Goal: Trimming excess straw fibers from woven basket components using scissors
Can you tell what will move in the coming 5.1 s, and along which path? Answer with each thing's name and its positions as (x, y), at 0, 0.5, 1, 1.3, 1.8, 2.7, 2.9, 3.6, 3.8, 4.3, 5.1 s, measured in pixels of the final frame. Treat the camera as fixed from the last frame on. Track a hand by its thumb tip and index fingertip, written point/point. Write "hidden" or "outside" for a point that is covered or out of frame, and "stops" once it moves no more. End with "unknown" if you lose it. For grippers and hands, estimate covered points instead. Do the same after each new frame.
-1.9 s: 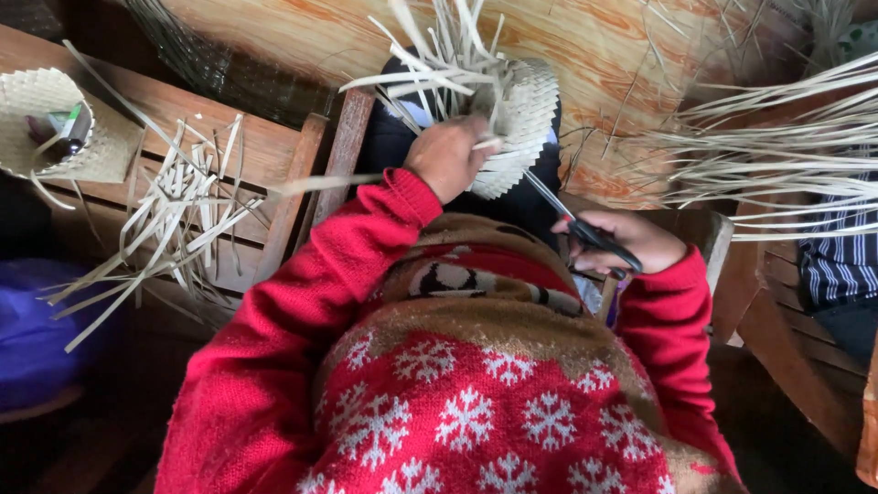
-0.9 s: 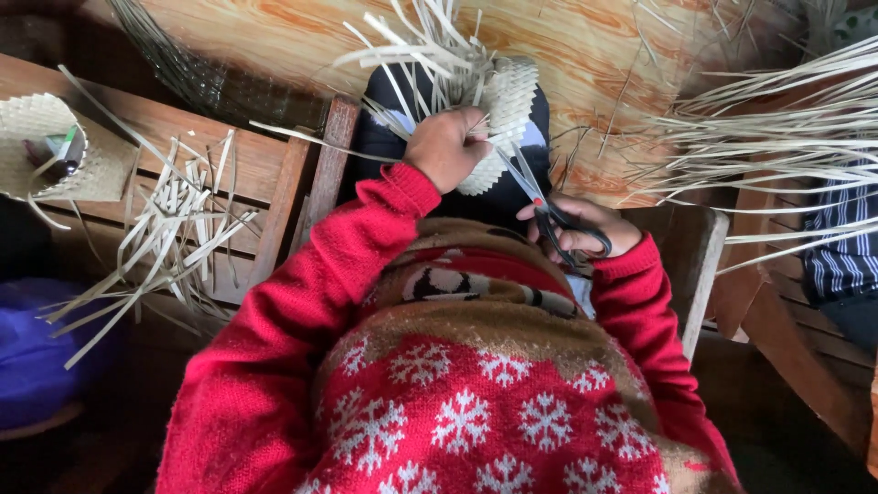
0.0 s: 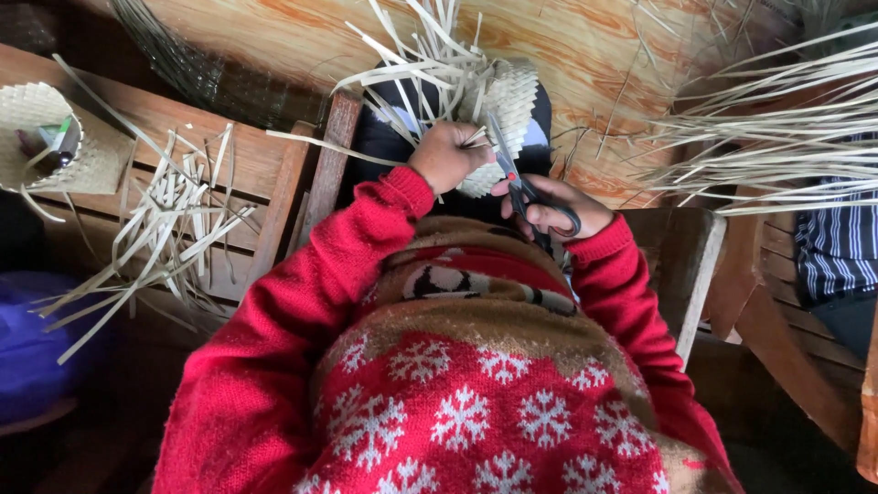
black-handled scissors: (516, 184) (524, 200) (546, 223) (544, 221) (538, 213) (517, 184) (513, 181) (570, 210) (590, 177) (542, 144) (562, 140)
bunch of straw trimmings: hidden hidden hidden hidden hidden (471, 136) (472, 136) (179, 68) hidden hidden hidden
left hand: (491, 151)/(495, 157) (464, 148)/(474, 148) (481, 161)/(478, 158) (490, 156)/(489, 154) (490, 149)/(484, 140) (488, 150)/(490, 151) (487, 151)/(490, 152) (168, 113)/(146, 37) (164, 177)/(145, 164) (456, 149)/(462, 146) (505, 155)/(504, 156)
right hand: (528, 215)/(501, 194) (533, 232)/(510, 215) (565, 259)/(531, 237) (563, 257)/(529, 234) (561, 247)/(525, 227) (531, 214)/(501, 194) (523, 211)/(496, 192) (570, 247)/(549, 217) (557, 206)/(567, 172) (510, 167)/(528, 146) (527, 170)/(542, 144)

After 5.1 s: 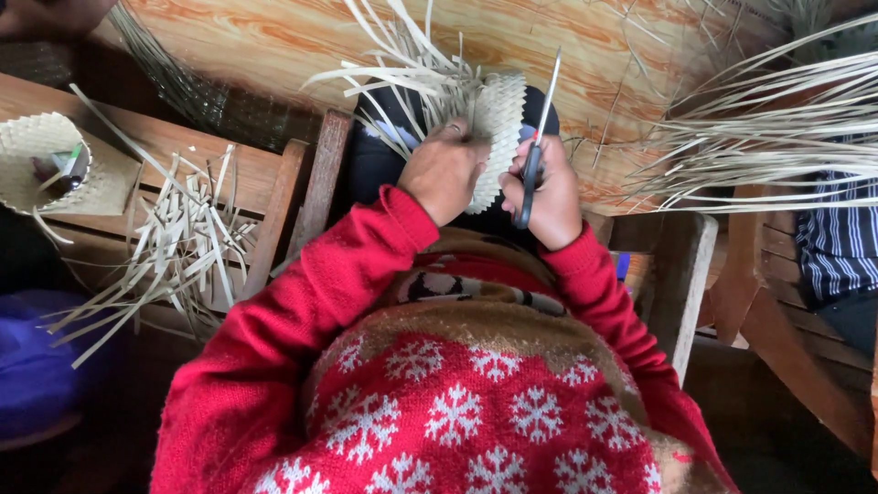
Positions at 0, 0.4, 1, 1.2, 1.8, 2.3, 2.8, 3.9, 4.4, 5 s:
small woven straw basket with loose fibers: (488, 133) (475, 134) (479, 134) (479, 135) (480, 139) (489, 138) (484, 141) (466, 127) stops
black-handled scissors: (535, 148) (536, 186) (501, 190) (498, 188) (511, 207) (528, 162) (515, 167) (507, 205) (488, 182) (482, 179)
left hand: (483, 165)/(483, 166) (469, 150)/(470, 155) (473, 157)/(475, 159) (472, 158)/(476, 160) (454, 153)/(457, 154) (470, 169)/(471, 165) (463, 185)/(460, 178) (455, 141)/(462, 150) (460, 145)/(466, 158) (454, 140)/(462, 155)
right hand: (504, 178)/(517, 153) (516, 228)/(519, 185) (510, 225)/(489, 214) (507, 220)/(486, 211) (512, 250)/(500, 227) (495, 189)/(512, 169) (491, 186)/(504, 164) (510, 239)/(493, 219) (493, 213)/(476, 199) (487, 205)/(476, 203)

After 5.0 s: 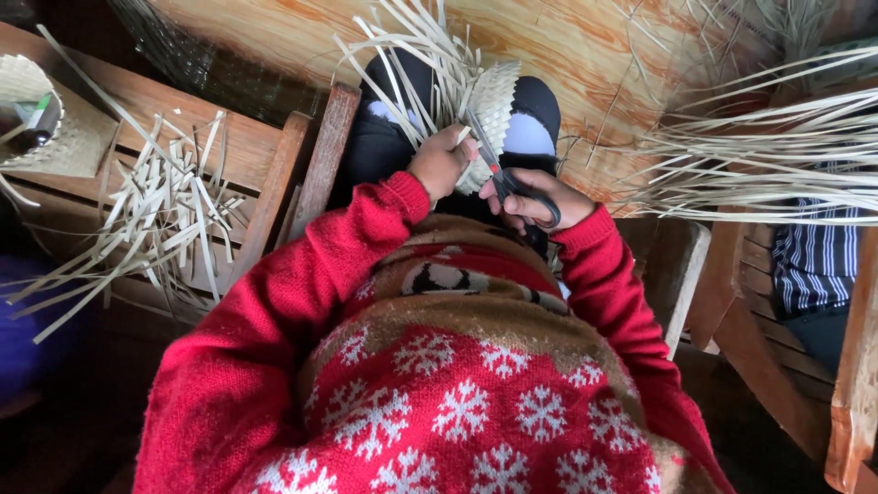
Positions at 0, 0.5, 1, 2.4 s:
small woven straw basket with loose fibers: (483, 119) (497, 135) (492, 125) (486, 117)
black-handled scissors: (498, 174) (578, 176) (541, 136) (521, 189)
bunch of straw trimmings: (461, 136) (121, 63) hidden hidden
left hand: (470, 131)/(477, 147) (130, 72)/(99, 59) (361, 124)/(375, 113) (483, 146)/(484, 146)
right hand: (502, 202)/(488, 198) (548, 217)/(554, 192) (504, 158)/(531, 135) (527, 225)/(505, 206)

